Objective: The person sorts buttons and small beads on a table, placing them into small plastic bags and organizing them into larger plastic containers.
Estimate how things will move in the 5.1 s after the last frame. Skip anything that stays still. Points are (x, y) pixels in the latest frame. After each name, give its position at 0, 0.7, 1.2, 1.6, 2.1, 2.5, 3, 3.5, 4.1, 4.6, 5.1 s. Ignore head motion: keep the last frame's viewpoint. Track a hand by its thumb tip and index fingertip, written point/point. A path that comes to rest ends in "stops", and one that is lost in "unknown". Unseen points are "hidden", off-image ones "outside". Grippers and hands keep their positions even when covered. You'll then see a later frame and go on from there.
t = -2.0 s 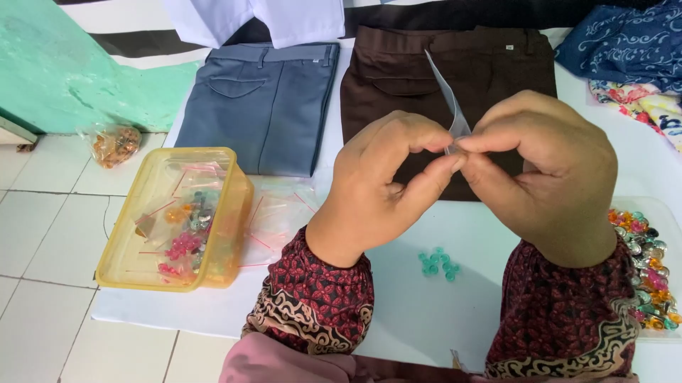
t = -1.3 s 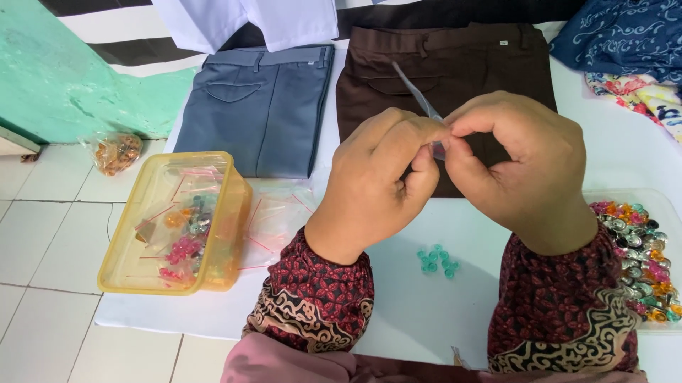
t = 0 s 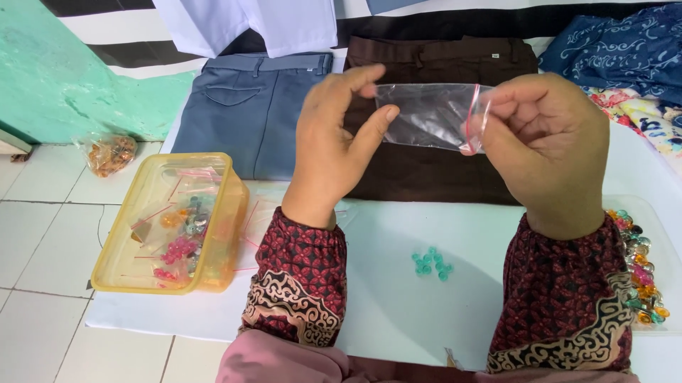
small clear zip bag with red seal: (432, 115) (436, 137) (433, 135) (441, 139) (452, 143) (450, 145) (446, 151) (421, 205) (384, 225) (394, 229) (406, 246)
teal translucent button: hidden hidden hidden hidden hidden hidden hidden hidden (436, 250) (440, 233) (419, 241)
left hand: (391, 108)/(380, 71) (456, 146)/(450, 98) (441, 146)/(443, 95) (448, 142)/(464, 109) (450, 144)/(458, 104) (448, 138)/(454, 109) (450, 144)/(458, 118) (416, 204)/(424, 185) (396, 235)/(391, 205) (401, 243)/(398, 212) (415, 261)/(417, 227)
right hand: (485, 114)/(484, 106) (452, 126)/(473, 129) (448, 131)/(430, 131) (447, 137)/(447, 142) (442, 149)/(450, 138) (444, 146)/(452, 136) (447, 147)/(450, 144) (450, 216)/(431, 200) (440, 260)/(431, 241) (439, 241)/(434, 229) (424, 245)/(422, 231)

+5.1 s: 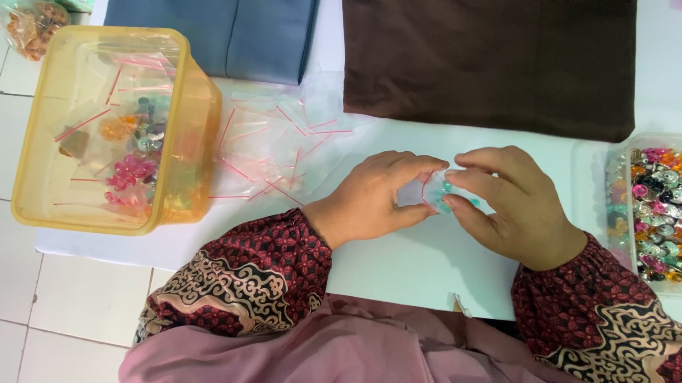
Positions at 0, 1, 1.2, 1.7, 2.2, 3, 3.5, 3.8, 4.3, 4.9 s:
small clear zip bag with red seal: (424, 190) (406, 169) (418, 187) (421, 194) (400, 160) (392, 154) (411, 180) (426, 199) (394, 157) (420, 189)
teal translucent button: hidden hidden hidden hidden (447, 196) (447, 196) (461, 181) hidden hidden hidden
teal translucent button: hidden hidden hidden hidden (447, 210) (447, 210) (447, 210) (446, 211) (446, 213) (468, 201)
left hand: (433, 208)/(443, 169) (419, 188)/(420, 139) (430, 203)/(437, 160) (436, 214)/(445, 171) (412, 181)/(410, 130) (406, 175)/(405, 122) (420, 198)/(425, 151) (435, 220)/(447, 177) (406, 181)/(406, 128) (428, 207)/(437, 164)
right hand: (451, 194)/(453, 176) (479, 193)/(472, 180) (483, 193)/(485, 191) (462, 198)/(469, 166) (466, 233)/(468, 225) (465, 193)/(457, 181) (461, 189)/(460, 175) (463, 208)/(465, 186) (446, 227)/(449, 216) (468, 209)/(475, 193)

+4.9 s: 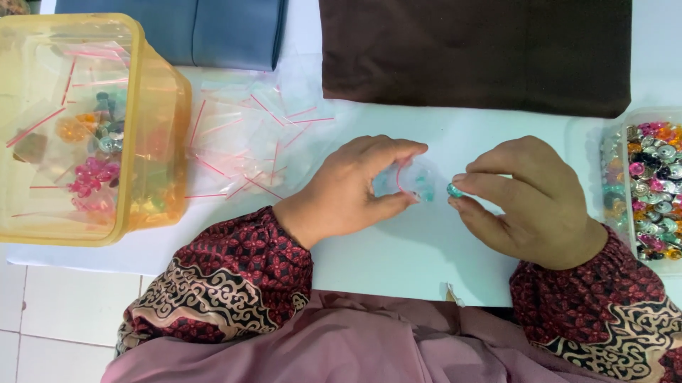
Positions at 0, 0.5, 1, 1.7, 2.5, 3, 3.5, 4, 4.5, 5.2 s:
small clear zip bag with red seal: (405, 179) (384, 149) (390, 157) (377, 153) (410, 184) (384, 149) (401, 166) (415, 182) (406, 165) (417, 169)
teal translucent button: (422, 178) (422, 178) (422, 178) (422, 178) (441, 186) hidden hidden hidden hidden hidden
left hand: (414, 197)/(422, 151) (397, 173)/(394, 117) (404, 177)/(404, 125) (394, 173)/(388, 116) (421, 204)/(430, 160) (397, 172)/(393, 119) (414, 183)/(416, 140) (417, 193)/(428, 159) (413, 185)/(418, 133) (402, 167)/(405, 164)
right hand: (455, 199)/(462, 182) (442, 186)/(431, 188) (448, 190)/(444, 180) (440, 164)/(430, 163) (454, 198)/(439, 195) (427, 213)/(425, 197) (451, 198)/(454, 193) (427, 205)/(438, 181) (436, 183)/(433, 182) (456, 164)/(454, 158)

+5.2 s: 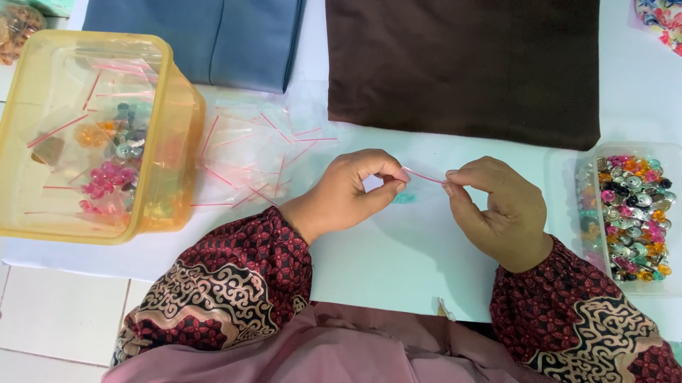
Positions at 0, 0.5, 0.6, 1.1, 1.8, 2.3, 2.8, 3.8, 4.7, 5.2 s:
small clear zip bag with red seal: (416, 185) (417, 184) (418, 185) (420, 188) (421, 172) (424, 172) (430, 163) (426, 167) (413, 183) (414, 190)
left hand: (402, 183)/(405, 180) (403, 177)/(411, 175) (400, 178)/(410, 177) (408, 194)/(412, 190) (406, 198)/(412, 169) (406, 197)/(408, 167) (405, 189)/(411, 173) (405, 184)/(408, 166) (395, 176)/(404, 168) (400, 186)/(405, 175)
right hand: (451, 182)/(449, 177) (444, 186)/(443, 176) (442, 185)/(441, 179) (459, 183)/(460, 180) (418, 202)/(424, 153) (417, 201)/(429, 171) (426, 199)/(432, 167) (424, 194)/(433, 173) (431, 179)/(435, 175) (423, 192)/(427, 182)

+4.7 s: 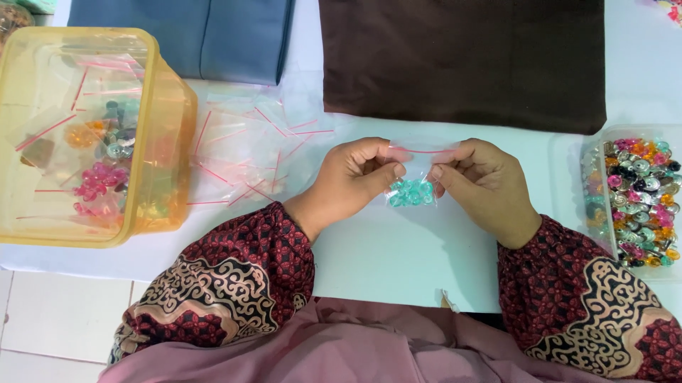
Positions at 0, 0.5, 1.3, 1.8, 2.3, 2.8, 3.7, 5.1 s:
left hand: (398, 168)/(407, 159) (403, 179)/(408, 167) (401, 165)/(408, 160) (400, 164)/(408, 167) (398, 160)/(401, 157) (395, 164)/(397, 166) (393, 175)/(394, 137) (394, 198)/(398, 184)
right hand: (435, 170)/(439, 165) (427, 184)/(431, 173) (436, 172)/(438, 168) (449, 160)/(449, 157) (446, 164)/(448, 162) (444, 164)/(444, 166) (431, 183)/(443, 126) (419, 208)/(416, 191)

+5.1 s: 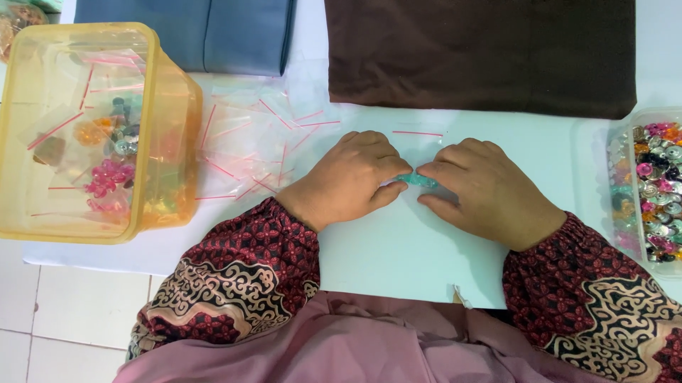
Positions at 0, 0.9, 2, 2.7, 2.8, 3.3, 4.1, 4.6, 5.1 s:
small clear zip bag with red seal: (417, 156) (418, 160) (420, 165) (422, 168) (422, 168) (423, 170) (413, 171) (367, 237) (8, 171)
left hand: (401, 186)/(404, 171) (396, 174)/(410, 140) (407, 169)/(413, 158) (404, 156)/(411, 157) (404, 157)/(412, 159) (396, 153)/(413, 139) (396, 155)/(408, 152) (340, 249)/(353, 238) outside
right hand: (427, 196)/(424, 178) (435, 176)/(429, 149) (437, 164)/(432, 157) (442, 156)/(437, 168) (444, 154)/(439, 168) (447, 160)/(444, 171) (430, 217)/(429, 150) (389, 231)/(385, 230) (48, 122)/(71, 119)

